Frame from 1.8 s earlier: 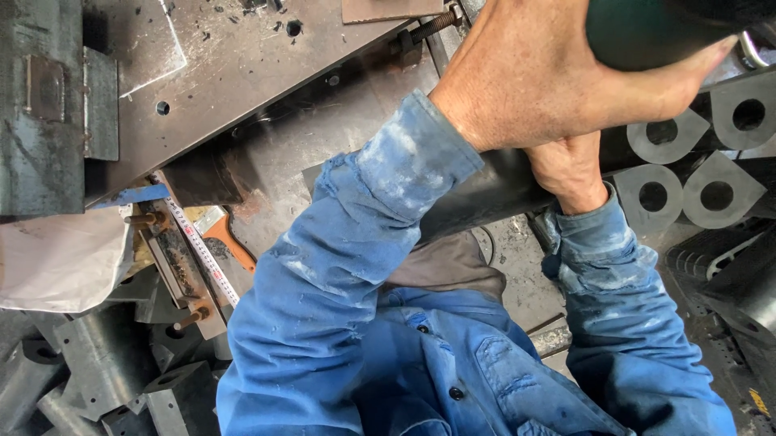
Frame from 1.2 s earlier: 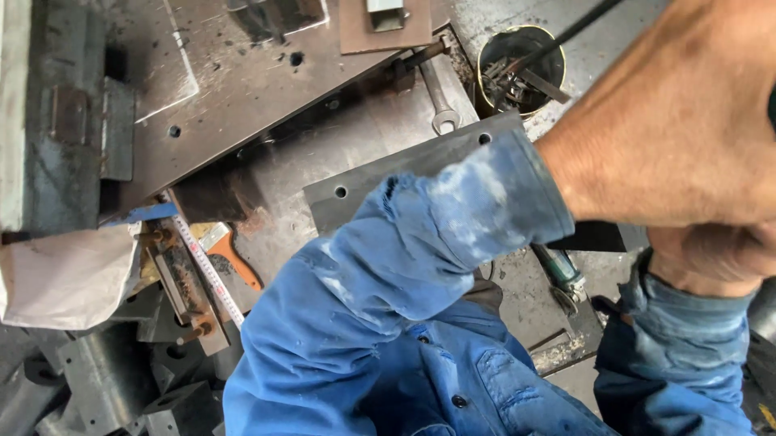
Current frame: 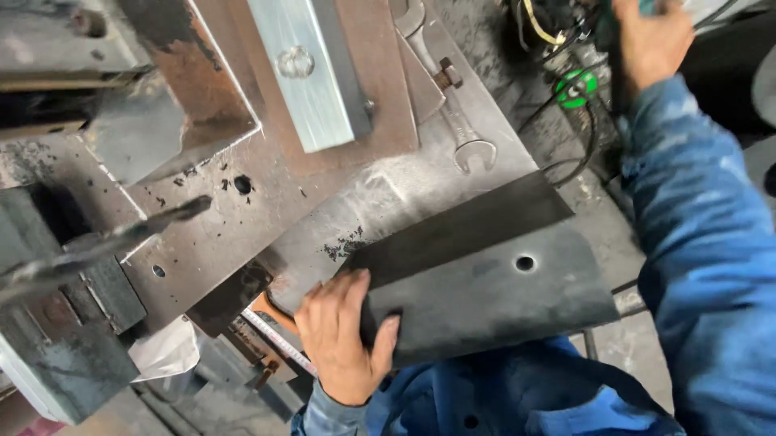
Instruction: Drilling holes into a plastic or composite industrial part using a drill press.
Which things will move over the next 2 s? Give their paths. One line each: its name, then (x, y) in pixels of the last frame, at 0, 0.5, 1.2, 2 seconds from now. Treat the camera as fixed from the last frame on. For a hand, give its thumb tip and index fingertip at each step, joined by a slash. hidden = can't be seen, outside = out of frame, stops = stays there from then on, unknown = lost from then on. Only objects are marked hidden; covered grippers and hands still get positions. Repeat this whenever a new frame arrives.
green electric die grinder: (630, 12) (619, 34) (587, 93) (587, 93)
black D-shaped rubber block with drilled holes: (479, 276) (483, 258) (479, 270) (513, 324)
left hand: (399, 314)/(363, 274) (392, 290)/(371, 258) (332, 315)/(309, 291) outside/(378, 395)
right hand: (628, 3)/(646, 6) (599, 14)/(629, 7) (651, 197)/(627, 174) (674, 389)/(630, 314)

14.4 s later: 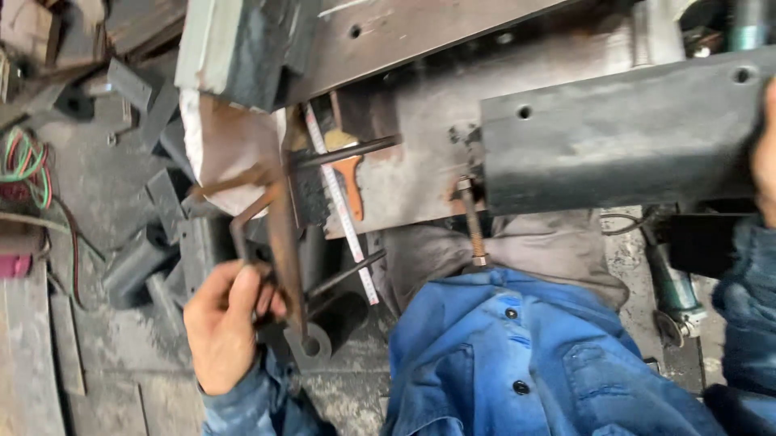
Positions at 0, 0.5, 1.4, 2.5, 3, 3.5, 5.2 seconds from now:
black D-shaped rubber block with drilled holes: hidden (613, 143) (601, 156) (605, 157) (625, 155) stops
rusty steel jig with handle and two pins: (281, 242) (701, 9) outside (748, 39) (757, 44) (722, 77) (578, 225)
left hand: (247, 271)/(264, 277) (679, 4)/outside outside (712, 46)/(674, 45) (707, 71)/(654, 68) (691, 100)/(660, 84) (394, 237)/(409, 207)

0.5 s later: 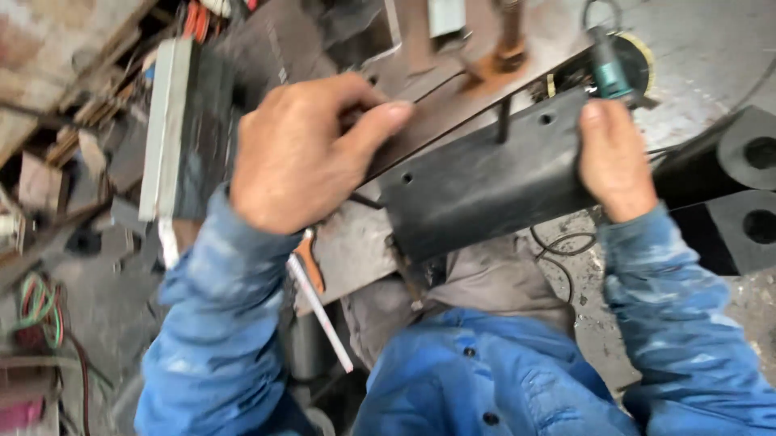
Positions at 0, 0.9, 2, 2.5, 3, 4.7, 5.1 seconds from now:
rusty steel jig with handle and two pins: (443, 97) (506, 86) (491, 104) (500, 105) (509, 122) (409, 268) (222, 391)
left hand: (401, 110)/(383, 106) (473, 81)/(447, 83) (471, 113)/(458, 113) (484, 126)/(457, 129) (496, 143)/(479, 133) (319, 302)/(335, 271) outside/(304, 435)
right hand: (594, 106)/(592, 102) (578, 122)/(574, 118) (599, 117)/(577, 114) (654, 80)/(583, 78) (583, 107)/(583, 77) (484, 298)/(470, 254) (241, 431)/(246, 397)

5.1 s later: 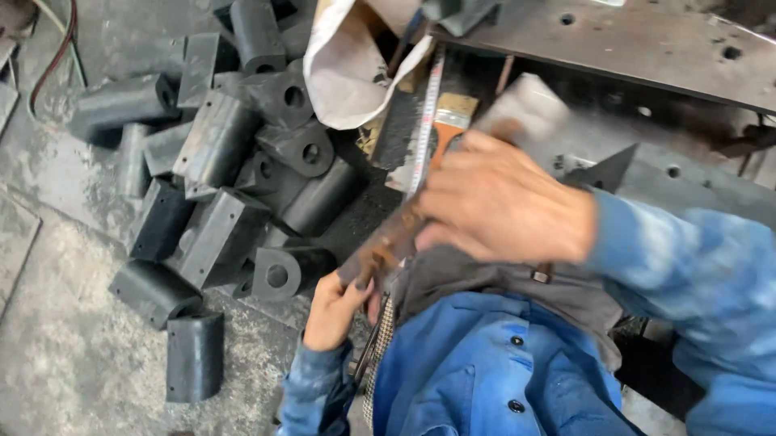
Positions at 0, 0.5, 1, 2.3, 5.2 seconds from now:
black D-shaped rubber block with drilled holes: (679, 188) (679, 188) (679, 188) (753, 288) (171, 133)
rusty steel jig with handle and two pins: (436, 194) (410, 164) (407, 158) (404, 167) (404, 167)
left hand: (376, 285)/(385, 285) (388, 229)/(395, 234) (395, 219)/(401, 229) (664, 221)/(622, 180) (389, 292)/(388, 290)
right hand: (424, 246)/(444, 220) (407, 191)/(412, 168) (406, 175)/(408, 154) outside (602, 290)/(638, 266)

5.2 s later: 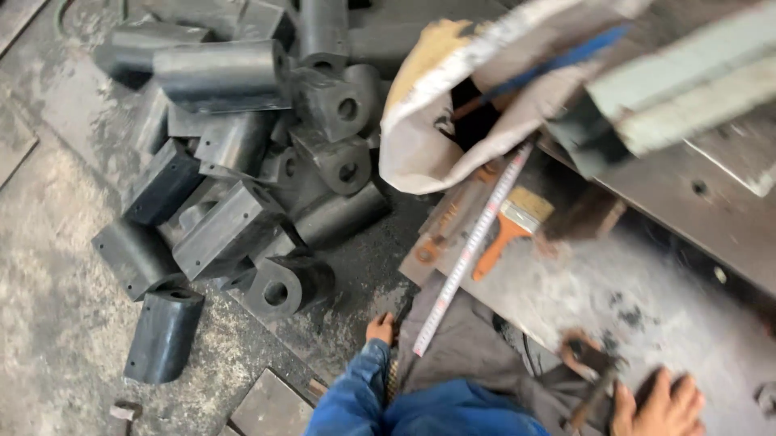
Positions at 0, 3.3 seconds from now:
left hand: (388, 306)/(386, 303) (544, 296)/(537, 279)
right hand: (619, 382)/(662, 371) outside

